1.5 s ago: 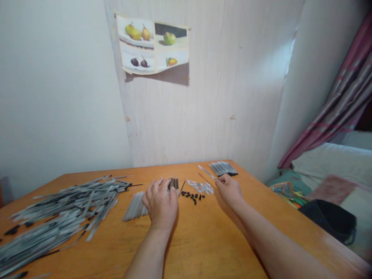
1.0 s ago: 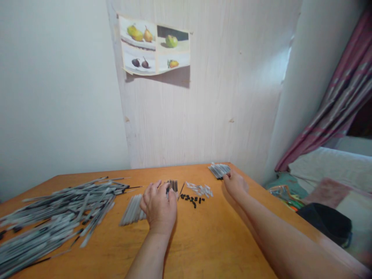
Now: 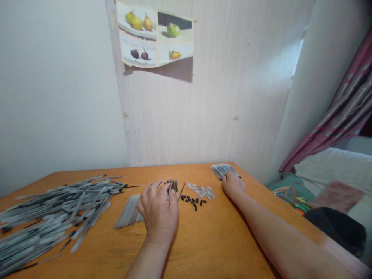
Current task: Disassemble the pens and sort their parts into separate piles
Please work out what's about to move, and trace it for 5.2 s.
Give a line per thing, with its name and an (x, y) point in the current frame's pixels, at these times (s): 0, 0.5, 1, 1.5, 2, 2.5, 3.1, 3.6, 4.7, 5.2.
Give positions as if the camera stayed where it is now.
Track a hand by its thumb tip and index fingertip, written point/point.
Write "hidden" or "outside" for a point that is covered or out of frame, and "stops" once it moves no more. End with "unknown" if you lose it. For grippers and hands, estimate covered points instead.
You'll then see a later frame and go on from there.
right hand: (225, 176)/(226, 179) (224, 176)/(226, 179) (224, 177)/(225, 180) (224, 177)/(225, 180) (231, 176)/(230, 179) (226, 178)/(225, 182) (228, 177)/(226, 181) (216, 175)/(213, 175) (159, 204)/(163, 206) (156, 207)/(162, 205)

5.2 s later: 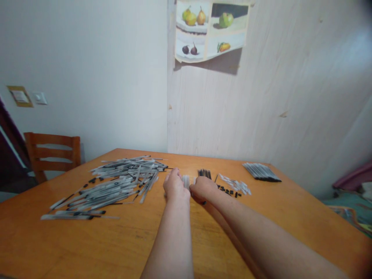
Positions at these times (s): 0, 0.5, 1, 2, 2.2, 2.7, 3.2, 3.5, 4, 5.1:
translucent pen barrel: hidden hidden (204, 175) (195, 170) (192, 169) (191, 169) (190, 169) (189, 169) (190, 169) (205, 175)
thin black ink refill: hidden hidden hidden hidden hidden hidden hidden hidden (204, 172) (233, 158)
left hand: (177, 169)/(178, 170) (180, 169)/(180, 170) (205, 176)/(208, 168) (198, 168)/(197, 166) (195, 167)/(193, 166) (194, 167)/(192, 166) (193, 167)/(192, 166) (193, 167)/(192, 166) (193, 167)/(192, 167) (211, 175)/(211, 174)

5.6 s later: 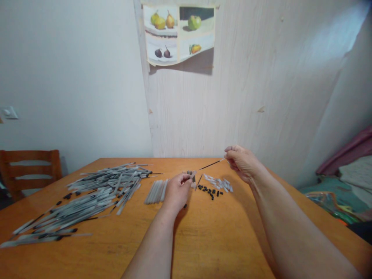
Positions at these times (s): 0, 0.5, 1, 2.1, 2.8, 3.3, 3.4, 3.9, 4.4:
translucent pen barrel: (187, 179) (189, 180) (190, 181) (190, 179) (181, 173) (181, 174) (182, 174) (190, 177) (190, 176)
thin black ink refill: (212, 164) (209, 168) (198, 177) hidden hidden hidden hidden hidden hidden
small black end plug: (186, 205) (186, 205) (186, 205) (186, 205) (186, 205) (185, 207) (188, 200) (201, 164) (199, 164)
right hand: (226, 158)/(226, 152) (222, 162)/(222, 157) (208, 168)/(210, 166) (205, 174)/(197, 169) (193, 201)/(190, 204) (190, 207)/(189, 211) (191, 202)/(191, 207) (201, 163)/(203, 166) (200, 164)/(201, 167)

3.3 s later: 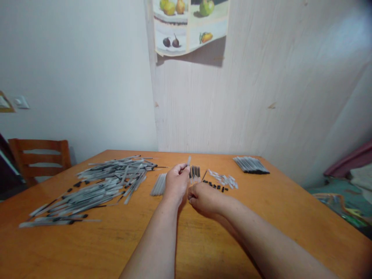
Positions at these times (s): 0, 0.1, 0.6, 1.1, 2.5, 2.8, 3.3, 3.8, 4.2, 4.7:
translucent pen barrel: (187, 168) (187, 168) (195, 171) (196, 171) (196, 173) (197, 173) (198, 173) (200, 174) stops
small black end plug: (189, 200) (192, 193) (208, 159) (206, 159) (205, 162) stops
left hand: (191, 168)/(191, 165) (191, 168)/(191, 165) (199, 172)/(201, 170) (200, 172)/(202, 171) (201, 174)/(203, 172) (201, 174)/(204, 173) (201, 174)/(205, 173) (203, 175)/(205, 175) stops
right hand: (195, 200)/(194, 205) (196, 196)/(196, 201) (208, 158)/(209, 161) (207, 159)/(207, 162) (205, 162)/(207, 166) (205, 161)/(208, 167) (207, 158)/(207, 163) (205, 160)/(208, 166) (205, 158)/(206, 164) (203, 161)/(208, 166)

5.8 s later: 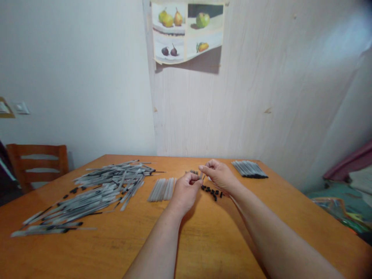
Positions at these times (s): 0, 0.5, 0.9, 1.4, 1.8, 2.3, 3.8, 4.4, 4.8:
translucent pen barrel: (200, 178) (201, 178) (200, 178) (201, 178) (201, 178) (202, 178) (200, 178) (197, 178) (190, 179)
small black end plug: (202, 167) (202, 167) (203, 166) (203, 167) (203, 166) (203, 166) (201, 167) (200, 167) (189, 163)
left hand: (203, 181)/(202, 182) (203, 181)/(202, 182) (204, 179)/(203, 181) (203, 181)/(202, 182) (203, 179)/(203, 182) (205, 179)/(204, 183) (202, 178)/(202, 182) (200, 179)/(200, 181) (194, 173)/(193, 174)
right hand: (200, 166)/(206, 171) (202, 167)/(207, 172) (204, 164)/(204, 169) (202, 166)/(207, 171) (204, 163)/(206, 169) (205, 166)/(206, 169) (203, 166)/(206, 170) (201, 166)/(204, 171) (225, 169)/(227, 171)

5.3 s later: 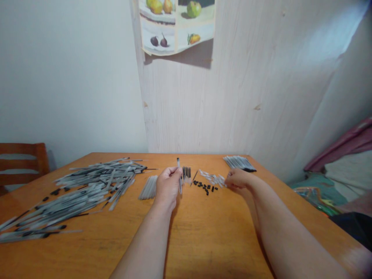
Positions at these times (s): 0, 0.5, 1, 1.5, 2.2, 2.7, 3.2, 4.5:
translucent pen barrel: (180, 175) (180, 176) (179, 175) (170, 172) (169, 172) (171, 171) stops
small black end plug: (178, 159) (178, 159) (177, 159) (159, 159) (154, 160) (157, 160) stops
clear pen cap: (224, 184) (226, 185) (214, 182) (197, 177) (184, 186) (184, 181) (184, 176) (185, 177)
left hand: (183, 168)/(182, 170) (183, 169)/(182, 170) (182, 169)/(181, 171) (169, 163)/(166, 168) (165, 162)/(164, 167) (171, 164)/(169, 168) (174, 163)/(172, 170) (176, 165)/(175, 170)
right hand: (228, 184)/(231, 184) (230, 188)/(233, 188) (232, 187)/(233, 187) (199, 179)/(200, 178) (185, 189)/(185, 186) (185, 185)/(186, 184) (184, 178)/(188, 180) (187, 180)/(189, 182)

